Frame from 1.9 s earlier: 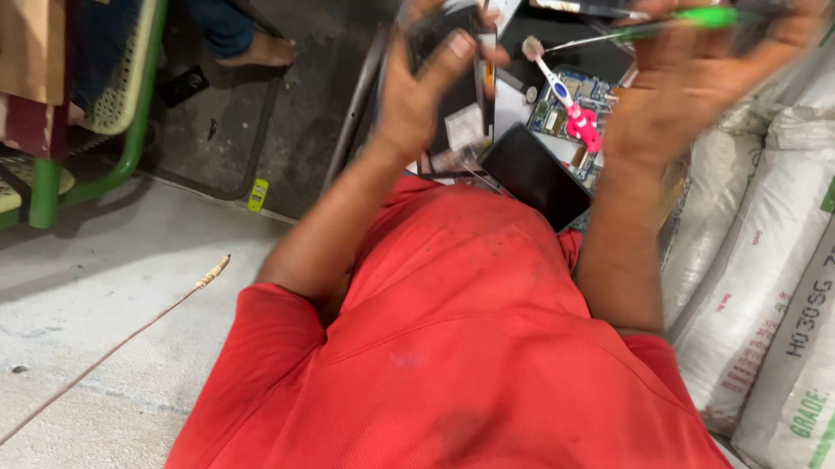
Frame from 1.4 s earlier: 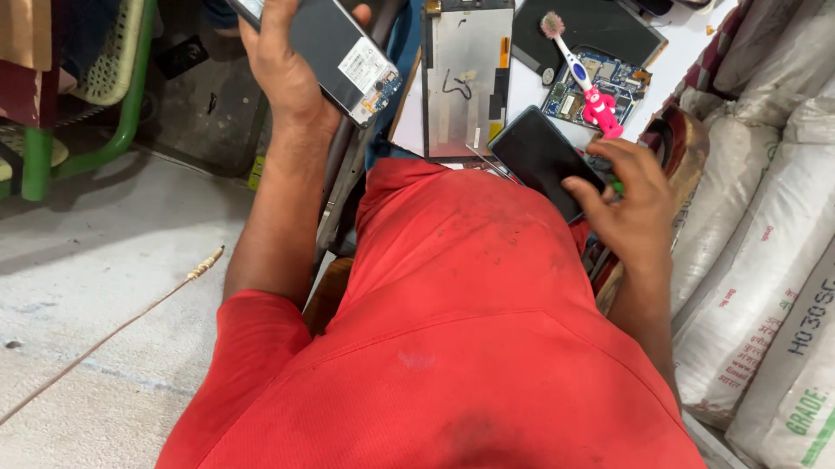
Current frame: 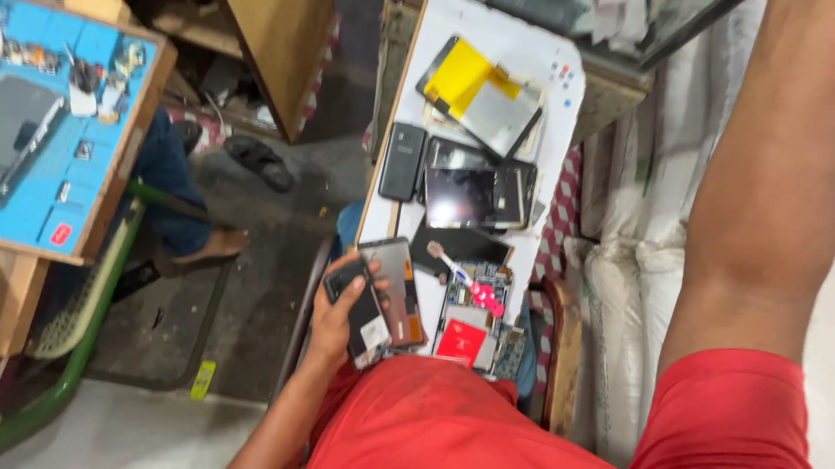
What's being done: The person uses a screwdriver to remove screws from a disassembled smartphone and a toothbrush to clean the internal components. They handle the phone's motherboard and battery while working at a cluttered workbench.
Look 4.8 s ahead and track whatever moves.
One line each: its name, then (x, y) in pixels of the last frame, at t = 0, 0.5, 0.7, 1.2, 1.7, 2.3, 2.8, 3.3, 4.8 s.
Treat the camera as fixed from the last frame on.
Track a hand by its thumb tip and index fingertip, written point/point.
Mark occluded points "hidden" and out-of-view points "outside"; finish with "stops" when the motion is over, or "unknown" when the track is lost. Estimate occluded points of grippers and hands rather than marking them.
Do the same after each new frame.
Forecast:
disassembled smartphone with white label: (357, 310) (341, 321) (353, 311) (390, 280) (381, 290) (393, 291) (386, 290) (388, 293) (440, 306)
green and black screwdriver: hidden hidden (684, 83) (543, 329) (539, 311) (539, 324) (550, 284) (561, 243) (475, 323)
pink and blue toothbrush: (468, 281) (468, 281) (468, 281) (468, 281) (502, 269) (491, 286) stops
left hand: (361, 281)/(358, 256) (343, 294)/(340, 268) (347, 281)/(341, 252) (375, 246)/(373, 239) (373, 257)/(375, 253) (361, 263)/(397, 257) (344, 263)/(396, 258) (358, 263)/(395, 261) (429, 286)/(450, 296)

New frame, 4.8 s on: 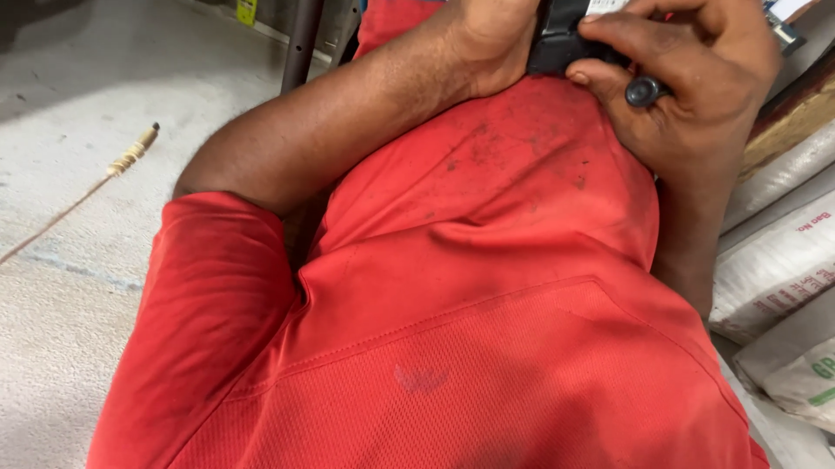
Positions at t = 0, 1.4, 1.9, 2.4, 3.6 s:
disassembled smartphone with white label: (581, 20) outside outside outside outside
green and black screwdriver: (643, 91) (696, 99) (743, 96) (774, 45) (817, 23)
black plastic phone cover piece: (571, 55) (617, 24) (654, 46) outside outside
left hand: outside (580, 29)/outside (611, 48)/outside outside (668, 10)/outside
right hand: (581, 98)/(605, 40) (611, 75)/(672, 7) (628, 65)/(702, 36) (703, 5)/outside outside

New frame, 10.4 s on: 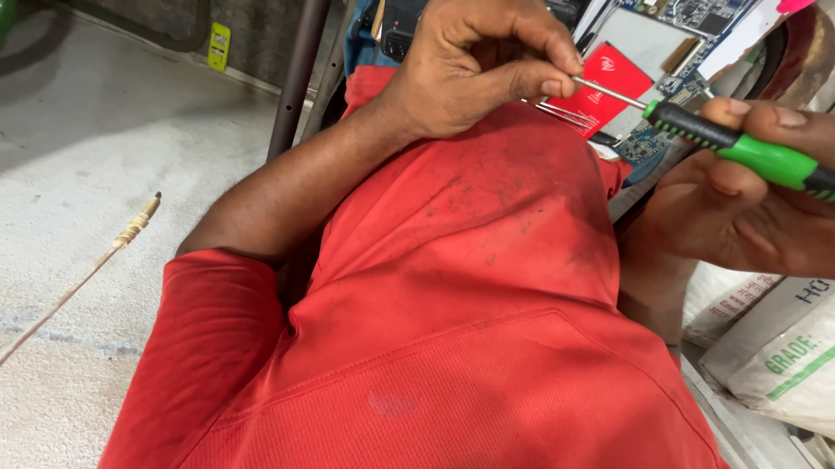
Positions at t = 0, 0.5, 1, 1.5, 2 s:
green and black screwdriver: (718, 138) (717, 130) (725, 123) (711, 120) (707, 117)
left hand: (554, 81)/(566, 61) (554, 76)/(574, 36) (562, 88)/(569, 69) (562, 85)/(561, 62) (567, 60)/(579, 59)
right hand: (750, 172)/(770, 114) (767, 173)/(774, 116) (769, 160)/(791, 119) (749, 159)/(770, 114) (741, 160)/(771, 114)

